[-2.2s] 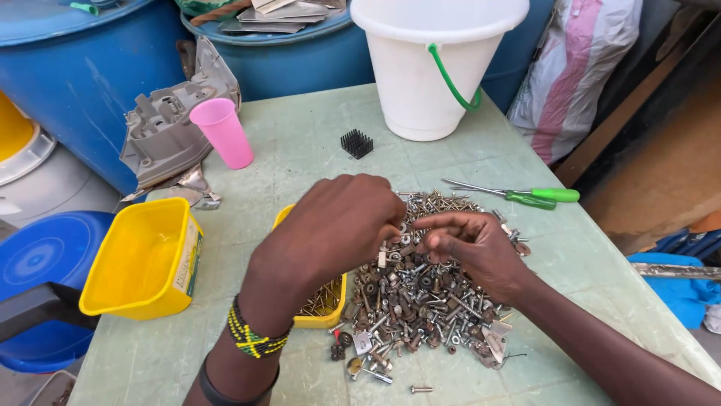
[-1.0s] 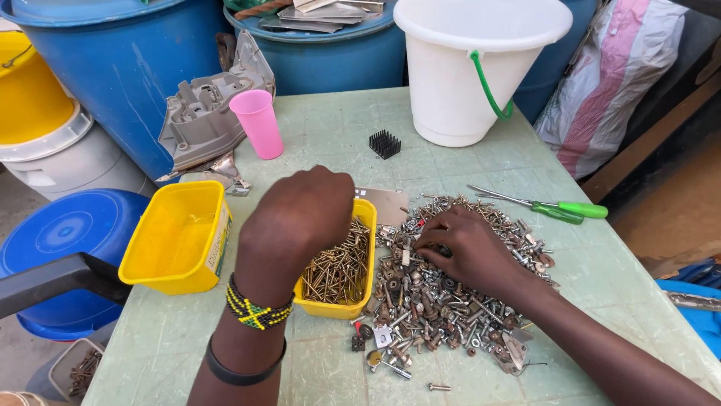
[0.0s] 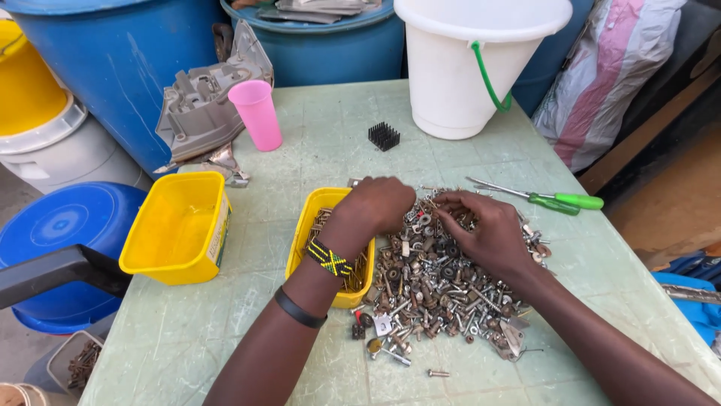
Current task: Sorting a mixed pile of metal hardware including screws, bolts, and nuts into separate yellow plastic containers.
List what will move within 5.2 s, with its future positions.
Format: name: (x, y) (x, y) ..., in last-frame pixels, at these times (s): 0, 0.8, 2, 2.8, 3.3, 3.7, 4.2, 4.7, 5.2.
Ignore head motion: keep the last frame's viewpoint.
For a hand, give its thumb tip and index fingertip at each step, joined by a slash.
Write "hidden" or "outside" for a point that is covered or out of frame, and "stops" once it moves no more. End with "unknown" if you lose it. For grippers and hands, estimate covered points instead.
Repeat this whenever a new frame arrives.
left hand: (393, 219)/(400, 215) (392, 222)/(395, 207) (326, 229)/(337, 199) (402, 214)/(390, 218) (409, 220)/(410, 215) (339, 209)/(339, 207) (311, 234)/(318, 229) (323, 225)/(317, 205) (393, 188)/(384, 177)
right hand: (438, 215)/(436, 201) (446, 218)/(441, 206) (424, 239)/(422, 230) (430, 237)/(423, 227) (431, 228)/(426, 220) (428, 227)/(421, 222) (402, 215)/(397, 214) (398, 225)/(394, 226) (415, 189)/(407, 164)

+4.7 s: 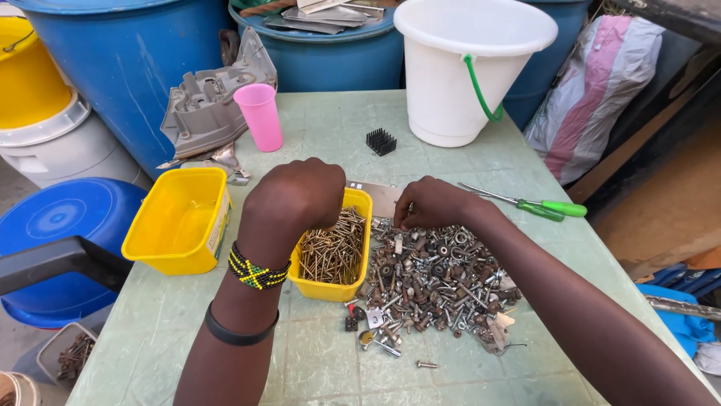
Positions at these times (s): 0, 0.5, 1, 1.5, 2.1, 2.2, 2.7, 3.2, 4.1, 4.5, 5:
thin brass screw: hidden hidden hidden hidden hidden hidden hidden hidden (395, 195) (389, 184) (371, 186)
left hand: (330, 223)/(325, 205) (399, 189)/(390, 179) (363, 172)/(350, 188) (351, 175)/(341, 193) (376, 206)/(371, 208) (386, 217)/(379, 214) (379, 231)/(385, 228) (383, 238)/(384, 236) (385, 192)/(382, 183) (380, 182)/(372, 186) (357, 174)/(348, 187)
right hand: (400, 227)/(396, 228) (419, 191)/(413, 168) (408, 184)/(403, 151) (338, 245)/(331, 220) (420, 203)/(411, 202) (424, 215)/(417, 213) (416, 231)/(423, 228) (415, 231)/(416, 231) (405, 196)/(393, 182) (395, 190)/(391, 166) (376, 193)/(373, 185)

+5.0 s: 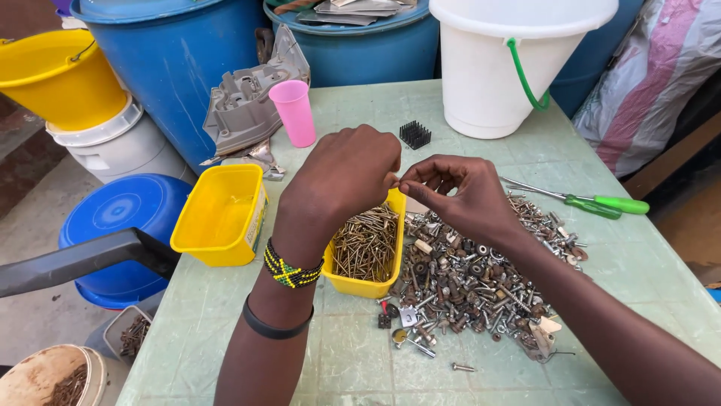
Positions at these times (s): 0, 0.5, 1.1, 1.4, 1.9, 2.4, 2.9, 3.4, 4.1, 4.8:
left hand: (385, 169)/(375, 183) (380, 165)/(372, 177) (376, 169)/(374, 193) (373, 171)/(377, 192) (371, 177)/(377, 195) (372, 184)/(381, 203) (378, 183)/(383, 198) (392, 160)/(390, 181) (378, 177)/(369, 165) (363, 182)/(380, 180)
right hand: (404, 189)/(401, 180) (393, 197)/(384, 186) (445, 208)/(434, 219) (438, 216)/(432, 224) (436, 216)/(438, 216) (437, 220)/(441, 217) (438, 184)/(430, 181) (419, 186)/(418, 161) (385, 211)/(381, 199) (443, 200)/(446, 200)

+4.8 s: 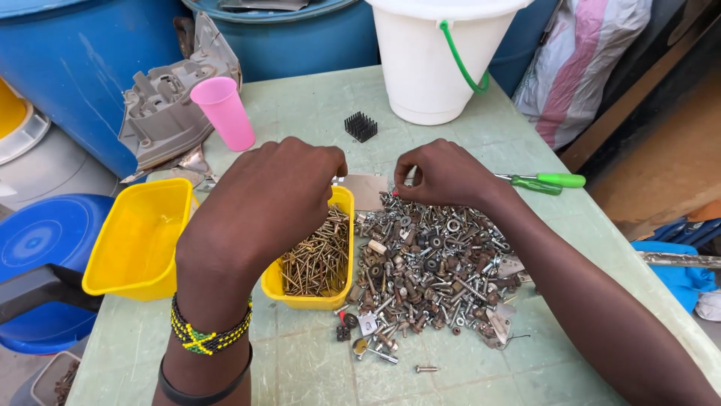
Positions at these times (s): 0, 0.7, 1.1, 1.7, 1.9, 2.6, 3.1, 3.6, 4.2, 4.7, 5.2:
long brass screw: hidden hidden hidden hidden hidden hidden hidden (382, 187) (381, 163) (374, 160) (366, 167)
left hand: (307, 186)/(327, 181) (306, 191)/(326, 188) (318, 193)/(335, 188) (322, 200)/(330, 203) (317, 205)/(340, 198) (318, 204)/(343, 194) (311, 205)/(338, 198) (313, 205)/(334, 206) (353, 165)/(346, 173) (360, 170)/(343, 172) (350, 177)/(342, 178)
right hand: (398, 192)/(402, 191) (400, 209)/(412, 201) (401, 203)/(399, 210) (406, 209)/(400, 215) (408, 206)/(403, 217) (401, 209)/(399, 212) (389, 197)/(394, 200) (387, 197)/(391, 194) (385, 168)/(377, 163) (386, 162)/(382, 160) (378, 171)/(373, 166)

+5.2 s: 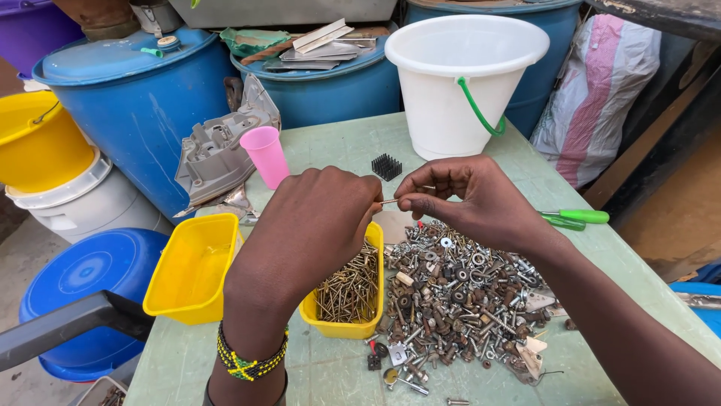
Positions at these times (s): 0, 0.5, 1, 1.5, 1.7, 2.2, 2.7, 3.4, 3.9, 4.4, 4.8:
long brass screw: (389, 202) (388, 200) (388, 198) (387, 196) (389, 190) (386, 186) (369, 222) hidden hidden hidden hidden
flat-head screw: hidden hidden hidden hidden hidden hidden hidden hidden (423, 230) (400, 214) (429, 123)
left hand: (375, 210)/(367, 211) (342, 201)/(338, 206) (364, 229)/(374, 205) (368, 187)/(355, 201) (372, 185)/(350, 198) (385, 201)/(364, 200) (343, 196)/(339, 176) (362, 228)/(361, 200) (401, 230)/(388, 236) (372, 205)/(372, 225) (300, 197)/(319, 201)
right hand: (400, 205)/(395, 201) (376, 214)/(373, 212) (376, 238)/(369, 237) (395, 207)/(399, 192) (399, 204)/(395, 183) (402, 183)/(401, 186) (371, 219)/(370, 220) (448, 243)/(432, 242) (432, 231)/(431, 227) (411, 208)/(411, 212) (437, 127)/(440, 129)

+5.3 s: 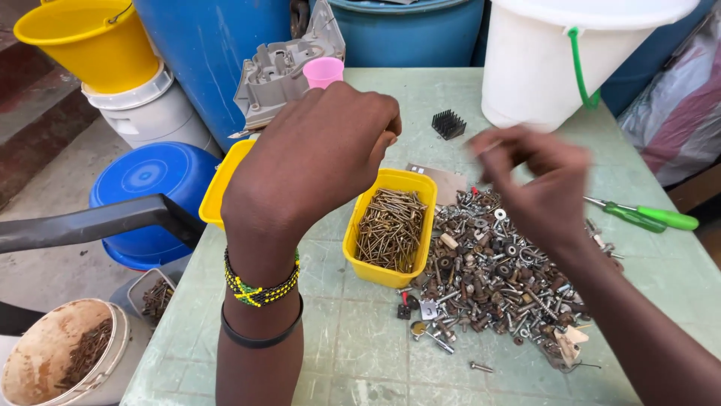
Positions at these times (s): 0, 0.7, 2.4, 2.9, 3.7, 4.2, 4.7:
left hand: (382, 131)/(381, 140) (395, 176)/(388, 167) (385, 191)/(393, 193) (376, 190)/(376, 207) (403, 203)/(407, 193) (460, 180)/(516, 31) (396, 202)/(399, 175)
right hand: (482, 146)/(472, 146) (510, 213)/(501, 213) (376, 326)/(371, 331) unknown

